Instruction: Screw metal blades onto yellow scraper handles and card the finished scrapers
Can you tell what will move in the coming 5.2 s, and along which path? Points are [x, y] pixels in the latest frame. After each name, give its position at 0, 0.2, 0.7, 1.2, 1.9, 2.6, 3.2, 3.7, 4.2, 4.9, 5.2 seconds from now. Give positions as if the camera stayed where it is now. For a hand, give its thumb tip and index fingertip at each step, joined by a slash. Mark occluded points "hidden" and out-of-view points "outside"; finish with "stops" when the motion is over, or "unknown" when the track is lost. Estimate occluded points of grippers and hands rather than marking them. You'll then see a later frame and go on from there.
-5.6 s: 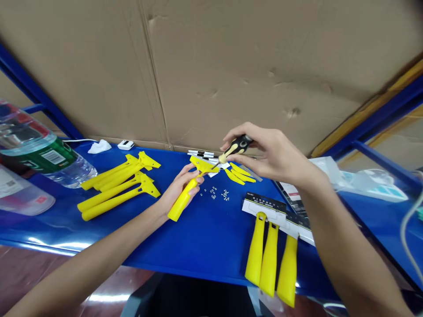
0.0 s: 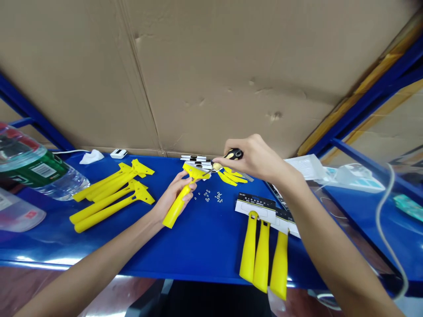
black and cream screwdriver: [225, 160] [224, 160] [220, 161] [224, 150] [217, 156] [212, 159] [215, 157] [215, 154] stops
right hand: [214, 161]/[228, 161] [214, 155]/[232, 162] [214, 166]/[224, 164] [223, 155]/[228, 151] [214, 164]/[218, 158] [211, 168]/[204, 153] [210, 165]/[210, 153] [209, 164]/[207, 150] [207, 166]/[204, 148] [207, 166]/[202, 138] [208, 168]/[201, 133]

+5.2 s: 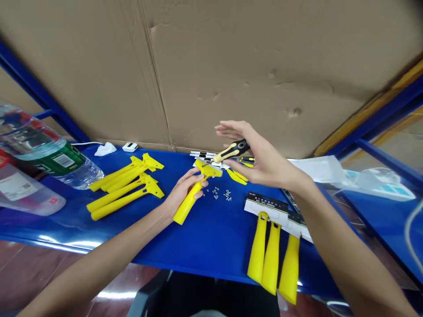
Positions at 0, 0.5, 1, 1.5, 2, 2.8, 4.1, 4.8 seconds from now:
black and cream screwdriver: [227, 152] [228, 152] [228, 150] [229, 153] [229, 155] [230, 156] [215, 146] [216, 173]
yellow scraper: [191, 195] [191, 195] [190, 196] [191, 197] [192, 197] [192, 198] [156, 163] [172, 183]
left hand: [205, 175]/[204, 168] [204, 176]/[203, 165] [203, 175]/[203, 163] [204, 175]/[203, 165] [206, 176]/[202, 168] [207, 178]/[200, 171] [154, 148]/[144, 132] [182, 150]/[182, 155]
right hand: [222, 166]/[217, 129] [222, 165]/[217, 131] [223, 164]/[216, 126] [221, 165]/[219, 125] [222, 167]/[217, 132] [218, 162]/[231, 157] [214, 154]/[219, 150] [227, 162]/[215, 164]

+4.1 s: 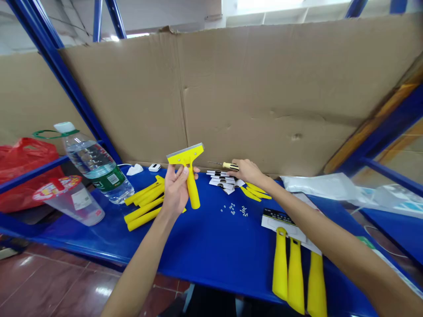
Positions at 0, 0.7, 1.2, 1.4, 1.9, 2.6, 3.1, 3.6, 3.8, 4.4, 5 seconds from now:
black and cream screwdriver: [230, 166] [234, 189] [244, 171] [247, 167] [248, 171] [252, 169] [257, 161] [266, 154] [260, 154] stops
yellow scraper: [190, 179] [200, 197] [209, 190] [211, 187] [205, 191] [218, 169] [240, 187] [244, 189] [234, 193] [232, 196] [244, 203]
black and white card sleeve: hidden [227, 175] [230, 167] [232, 165] [224, 172] [227, 180] [228, 177] [235, 167] [231, 168] [231, 169] [246, 174]
left hand: [191, 168]/[183, 156] [207, 169]/[206, 174] [224, 175]/[216, 172] [224, 170]/[216, 170] [207, 165]/[206, 170] [210, 152]/[209, 148] [232, 176]/[230, 174] [223, 162]/[224, 156] [223, 163]/[218, 158] [239, 177]/[238, 173] [250, 186]/[240, 178]
right hand: [229, 173]/[233, 169] [243, 180]/[233, 181] [241, 172]/[246, 174] [241, 168]/[248, 171] [237, 176]/[243, 177] [234, 179]/[248, 180] [238, 171]/[254, 174] [244, 162]/[257, 167] [241, 167]/[251, 165] [248, 162]/[245, 167] [255, 171]/[255, 165]

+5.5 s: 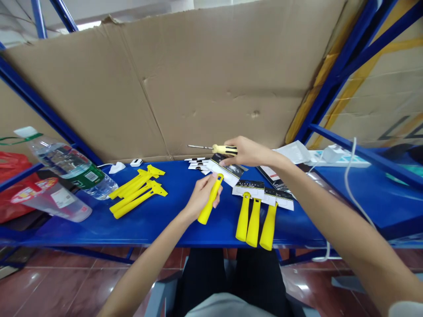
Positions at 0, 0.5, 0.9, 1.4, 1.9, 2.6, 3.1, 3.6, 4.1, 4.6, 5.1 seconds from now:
black and cream screwdriver: [220, 149] [237, 174] [234, 158] [233, 157] [231, 153] [222, 139] [202, 140] [204, 147] [202, 157] [200, 155] [207, 144]
yellow scraper: [213, 195] [233, 205] stops
black and white card sleeve: [223, 170] [247, 189] [243, 186] stops
yellow scraper handle: [138, 202] [138, 202] [139, 195] [170, 164] [189, 175] [191, 179] [189, 187] stops
yellow plastic clamp plate: hidden hidden [229, 166] [229, 166] [229, 166] [222, 153] [195, 158] [199, 169] [198, 169] [195, 169] [200, 172]
metal scraper blade: hidden hidden hidden hidden hidden [226, 151] [202, 161] [211, 168] [217, 175] [210, 177] [214, 167]
left hand: [218, 170]/[218, 184] [187, 195]/[187, 192] [148, 193]/[146, 191] [171, 157]/[173, 152] [194, 165]/[195, 165] [196, 168]/[197, 171] [198, 171]/[199, 169] [197, 168]/[198, 174] [197, 167]/[198, 173] [195, 165]/[197, 174] [200, 169]/[199, 179]
right hand: [215, 163]/[229, 156] [239, 184]/[243, 178] [230, 164]/[238, 164] [236, 166]/[236, 162] [235, 163]/[235, 160] [224, 150]/[227, 148] [197, 161]/[205, 152] [201, 164]/[207, 158] [207, 171]/[209, 165] [201, 171]/[205, 165] [209, 160]/[210, 156]

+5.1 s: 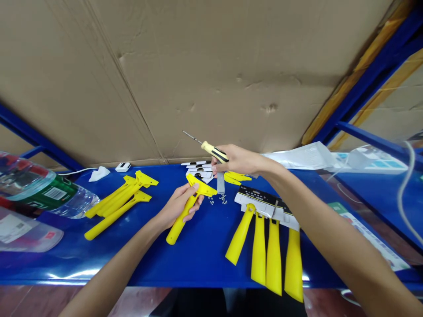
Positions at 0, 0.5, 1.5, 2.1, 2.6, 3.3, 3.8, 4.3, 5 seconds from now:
black and cream screwdriver: [211, 150] [204, 152] [201, 160] [199, 162] [198, 161] [196, 166] [196, 168] [196, 167] [217, 176]
yellow scraper handle: [186, 211] [189, 224] [186, 217] [186, 217] [185, 218] [184, 214] [184, 214] [184, 214] [167, 194]
yellow plastic clamp plate: [201, 185] [213, 210] [207, 197] [208, 198] [209, 199] [203, 191] [202, 191] [201, 189] [160, 169]
metal scraper blade: [221, 180] [214, 185] [211, 185] [208, 185] [209, 184] [206, 188] [206, 189] [205, 187] [159, 163]
left hand: [202, 183]/[200, 195] [212, 204]/[208, 222] [204, 191]/[206, 210] [204, 191]/[205, 211] [208, 195]/[205, 211] [198, 184]/[202, 199] [201, 191]/[203, 197] [200, 191]/[201, 199] [164, 169]/[169, 178]
right hand: [214, 171]/[215, 166] [200, 180]/[211, 165] [198, 177]/[201, 173] [196, 177]/[199, 175] [197, 177]/[199, 175] [194, 181]/[198, 179] [195, 184]/[201, 181] [192, 183]/[200, 180] [212, 191]/[222, 184]

